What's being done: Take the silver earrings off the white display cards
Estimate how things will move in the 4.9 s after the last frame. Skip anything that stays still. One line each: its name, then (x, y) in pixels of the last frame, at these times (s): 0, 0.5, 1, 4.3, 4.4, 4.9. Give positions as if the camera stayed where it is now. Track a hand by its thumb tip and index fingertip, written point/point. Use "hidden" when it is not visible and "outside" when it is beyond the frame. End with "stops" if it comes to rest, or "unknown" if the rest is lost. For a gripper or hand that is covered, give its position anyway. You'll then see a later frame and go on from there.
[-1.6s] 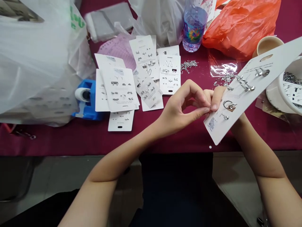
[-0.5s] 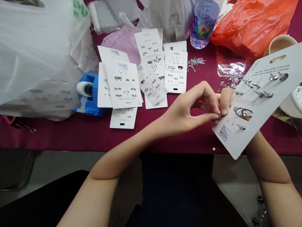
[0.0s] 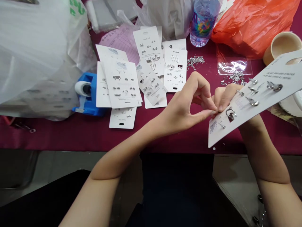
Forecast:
white display card with silver studs and hoop: (255, 98) (252, 101) (268, 108) (261, 110) (265, 77) outside
left hand: (220, 118)/(206, 104) (219, 120)/(204, 105) (226, 124)/(214, 104) (219, 119)/(216, 116) (211, 98)/(210, 95) (125, 24)/(138, 27)
right hand: (225, 111)/(222, 111) (225, 118)/(219, 118) (245, 116)/(229, 121) (237, 110)/(228, 112) (224, 105)/(226, 98) outside

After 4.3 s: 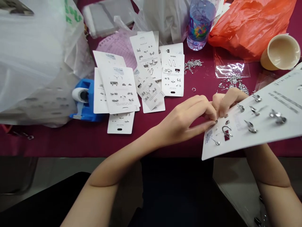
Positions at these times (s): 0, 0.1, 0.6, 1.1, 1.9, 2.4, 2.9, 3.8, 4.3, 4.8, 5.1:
white display card with silver studs and hoop: (257, 117) (260, 84) outside outside hidden hidden hidden hidden hidden hidden hidden
white display card with silver studs and oblong hoops: (152, 72) (152, 72) (152, 72) (152, 72) (146, 83) (150, 67) (167, 71) (186, 77) (177, 83) (179, 60) (183, 63)
left hand: (217, 125)/(213, 122) (208, 104)/(207, 100) (120, 32)/(133, 34) (145, 76)/(156, 78) (140, 61)/(139, 58) (142, 50)/(134, 46) (149, 57)/(145, 53) (165, 68)/(156, 59) (168, 62)/(159, 47) (158, 49)/(152, 52) (162, 60)/(158, 63)
right hand: (232, 118)/(225, 117) (220, 112)/(223, 103) outside outside unknown

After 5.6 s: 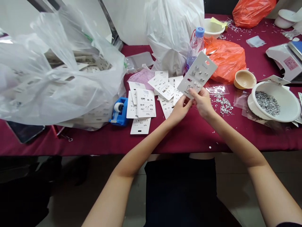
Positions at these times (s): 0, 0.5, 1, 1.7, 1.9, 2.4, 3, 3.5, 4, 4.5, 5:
white display card with silver studs and oblong hoops: (197, 76) (237, 67) (226, 74) (217, 80) (212, 83) (207, 84) (201, 87) (174, 77) (175, 87) (176, 86) (186, 98)
left hand: (196, 97)/(192, 99) (186, 93)/(189, 91) (190, 88)/(190, 87) (197, 91)/(194, 92) (201, 93)/(195, 94) (203, 95)/(194, 96) (203, 97)/(197, 97) (188, 88)/(181, 91) (188, 98)/(178, 101) (190, 100)/(181, 101) (197, 109)/(190, 111)
right hand: (189, 86)/(191, 86) (223, 80)/(224, 78) (215, 84)/(216, 83) (209, 91)/(210, 87) (206, 94)/(206, 91) (201, 97)/(201, 95) (199, 101)/(196, 98) (215, 97)/(211, 98) (225, 99)/(220, 99) (218, 101)/(216, 102) (198, 107)/(197, 108)

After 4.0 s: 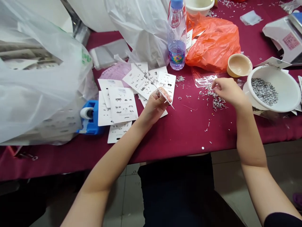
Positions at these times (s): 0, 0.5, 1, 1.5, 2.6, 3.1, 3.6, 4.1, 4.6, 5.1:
white display card with silver studs and oblong hoops: (152, 82) (153, 81) (167, 96) (170, 96) (173, 99) (175, 103) (176, 103) (177, 95) (177, 100) (175, 88)
left hand: (169, 95)/(161, 99) (172, 98)/(164, 98) (182, 108)/(175, 110) (183, 109)/(176, 110) (185, 112)/(175, 110) (185, 116)/(174, 112) (185, 116)/(176, 112) (182, 105)/(178, 107) (183, 110)/(177, 109) (179, 102)/(178, 103)
right hand: (218, 91)/(211, 91) (210, 94)/(208, 95) (181, 107)/(182, 107) (179, 106)/(182, 106) (177, 115)/(184, 111) (178, 116)/(185, 112) (178, 117)/(185, 112) (178, 110)/(184, 106) (177, 113)/(183, 110) (213, 83)/(212, 83)

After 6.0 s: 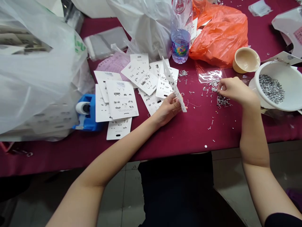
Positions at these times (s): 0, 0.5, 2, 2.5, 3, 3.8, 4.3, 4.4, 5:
left hand: (185, 101)/(181, 101) (185, 102)/(180, 101) (184, 102)/(183, 99) (183, 102)/(179, 101) (182, 101)/(178, 103) (184, 101)/(178, 103) (184, 103)/(182, 106) stops

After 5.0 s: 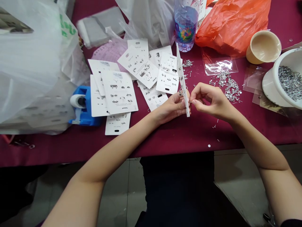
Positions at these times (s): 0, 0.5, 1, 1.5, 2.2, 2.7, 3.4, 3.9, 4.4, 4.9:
white display card with silver studs and oblong hoops: (183, 80) (182, 80) (180, 84) (175, 87) (173, 87) (176, 90) (203, 65) (284, 9) (254, 24) (228, 42)
left hand: (189, 101)/(186, 103) (190, 102)/(185, 103) (194, 107)/(183, 103) (192, 104)/(180, 103) (193, 104)/(180, 103) (195, 105)/(181, 104) (185, 88)/(183, 92) (183, 76)/(184, 78) (186, 70)/(190, 72) (197, 67)/(202, 67)
right hand: (193, 102)/(194, 102) (192, 102)/(194, 103) (192, 103)/(192, 107) (188, 106)/(190, 105) (191, 104)/(193, 105) (191, 107)/(193, 109) (193, 96)/(193, 80) (244, 47)/(245, 42) (227, 55)/(233, 43) (209, 70)/(214, 50)

